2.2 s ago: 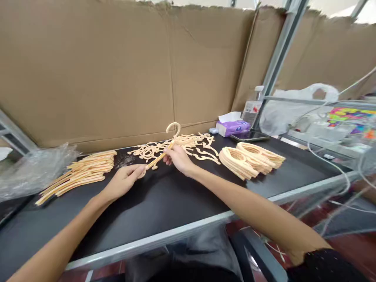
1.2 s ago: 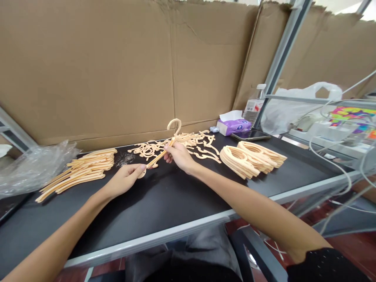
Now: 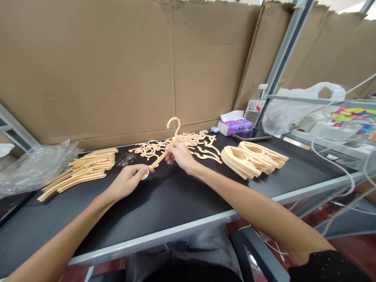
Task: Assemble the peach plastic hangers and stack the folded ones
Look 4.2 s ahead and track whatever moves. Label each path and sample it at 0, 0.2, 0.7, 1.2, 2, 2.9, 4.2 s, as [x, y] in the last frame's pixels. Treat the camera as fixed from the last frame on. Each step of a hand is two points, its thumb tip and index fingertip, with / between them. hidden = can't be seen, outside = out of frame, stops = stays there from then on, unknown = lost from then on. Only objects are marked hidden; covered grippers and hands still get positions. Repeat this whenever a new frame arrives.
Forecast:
peach folding plastic hanger: [173, 142] [172, 142] [171, 142] [171, 142] [172, 140] [166, 132] [177, 138]
left hand: [151, 167]/[151, 175] [151, 168]/[152, 176] [155, 173]/[153, 182] [155, 175]/[152, 185] [152, 176]/[149, 180] [146, 165]/[144, 171] [149, 165]/[144, 167]
right hand: [166, 148]/[167, 151] [166, 149]/[167, 151] [165, 149]/[167, 152] [165, 150]/[166, 152] [167, 149]/[167, 153] [178, 131]/[180, 133] [197, 130]/[201, 126]

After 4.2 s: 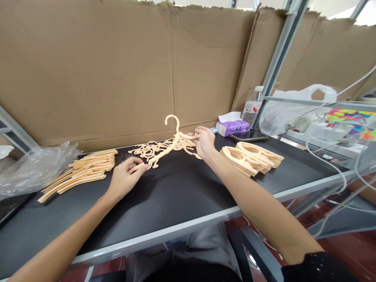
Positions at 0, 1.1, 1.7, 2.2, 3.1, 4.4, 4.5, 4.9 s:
peach folding plastic hanger: [176, 139] [165, 143] [164, 140] [163, 144] [158, 171] [155, 190] [155, 190] [157, 176]
left hand: [149, 166]/[144, 167] [150, 170]/[152, 158] [144, 157]/[146, 165] [140, 156]/[140, 164] [147, 160]/[144, 169] [156, 170]/[154, 167] [156, 171]/[154, 167] [152, 167]/[150, 165]
right hand: [196, 131]/[200, 128] [186, 135]/[187, 134] [184, 136]/[186, 134] [182, 136]/[186, 135] [164, 146]/[160, 150] [157, 186]/[150, 173] [162, 195]/[150, 171] [161, 186]/[159, 166]

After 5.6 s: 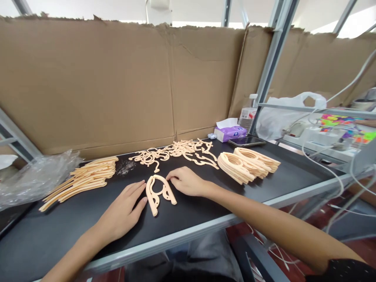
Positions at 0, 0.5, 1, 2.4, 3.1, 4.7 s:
peach folding plastic hanger: [160, 192] [161, 193] [161, 193] [214, 178] [214, 177] [213, 175]
left hand: [148, 198]/[149, 185] [148, 200]/[149, 184] [148, 200]/[150, 184] [150, 201]/[153, 187] [150, 200]/[154, 187] [191, 159]/[195, 161]
right hand: [173, 179]/[164, 184] [171, 185]/[167, 183] [171, 185]/[168, 183] [211, 186]/[214, 186] [217, 186]/[213, 184] [216, 185]/[210, 184]

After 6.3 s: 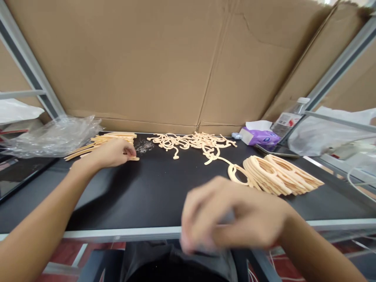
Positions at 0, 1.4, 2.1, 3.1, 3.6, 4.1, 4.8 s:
peach plastic hanger hook: hidden [173, 152] [163, 146] [163, 145] [166, 146] [163, 144] [155, 152]
curved peach hanger arm: hidden [171, 175] [165, 174] [180, 159] [185, 154] [184, 159] [187, 158]
right hand: [199, 244]/[183, 240] [175, 161]/[170, 162] [166, 179]/[169, 173] [174, 160]/[177, 155] [173, 159]/[176, 156] [175, 163]/[174, 161] [178, 160]/[175, 160]

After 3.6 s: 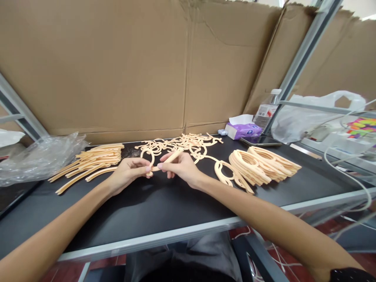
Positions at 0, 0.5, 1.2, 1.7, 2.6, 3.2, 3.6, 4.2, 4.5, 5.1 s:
peach plastic hanger hook: [149, 155] [147, 153] [140, 162] [145, 174] [149, 176] [147, 174] [146, 172] [145, 144] [141, 165] [134, 152]
curved peach hanger arm: [168, 160] [170, 165] [172, 163] [172, 164] [172, 167] [170, 168] [169, 170] [168, 157] [166, 161] [149, 163]
left hand: [152, 169]/[151, 168] [153, 167]/[151, 167] [154, 170]/[149, 166] [154, 174]/[152, 176] [151, 174]/[153, 179] [152, 171]/[150, 175] [153, 171]/[150, 175] [154, 165]/[151, 157] [157, 176]/[163, 161] [143, 159]/[145, 163]
right hand: [155, 167]/[160, 163] [161, 170]/[160, 168] [164, 167]/[161, 167] [166, 165]/[160, 166] [166, 169]/[160, 170] [165, 169]/[161, 173] [165, 170]/[161, 175] [168, 155]/[170, 158] [160, 165]/[162, 168] [179, 147]/[180, 154]

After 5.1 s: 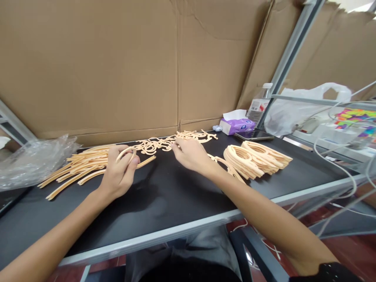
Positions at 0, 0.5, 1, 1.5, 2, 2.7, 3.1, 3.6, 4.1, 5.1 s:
peach plastic hanger hook: [126, 153] [143, 162] [154, 165] [155, 163] [153, 158] [134, 151] [131, 140] [137, 154] [136, 152] [145, 158]
curved peach hanger arm: [143, 163] [128, 148] [130, 147] [126, 144] hidden hidden [149, 163] [155, 163] [154, 160] [167, 153]
curved peach hanger arm: [94, 175] [94, 175] [94, 175] [94, 175] [94, 175] [94, 175] [100, 174] [106, 174] [108, 175] [142, 167]
left hand: [136, 159]/[139, 163] [139, 164]/[146, 159] [142, 168]/[153, 153] [144, 166]/[148, 166] [147, 167]/[146, 169] [133, 162]/[130, 164] [136, 154]/[138, 157] [143, 161]/[142, 163] [144, 162]/[144, 165] [150, 173]/[149, 171]
right hand: [173, 146]/[174, 152] [166, 160]/[166, 154] [164, 161]/[164, 155] [163, 162]/[162, 153] [166, 161]/[162, 157] [167, 162]/[164, 159] [162, 162]/[158, 156] [163, 168]/[159, 165] [165, 157]/[162, 159] [160, 158]/[160, 160]

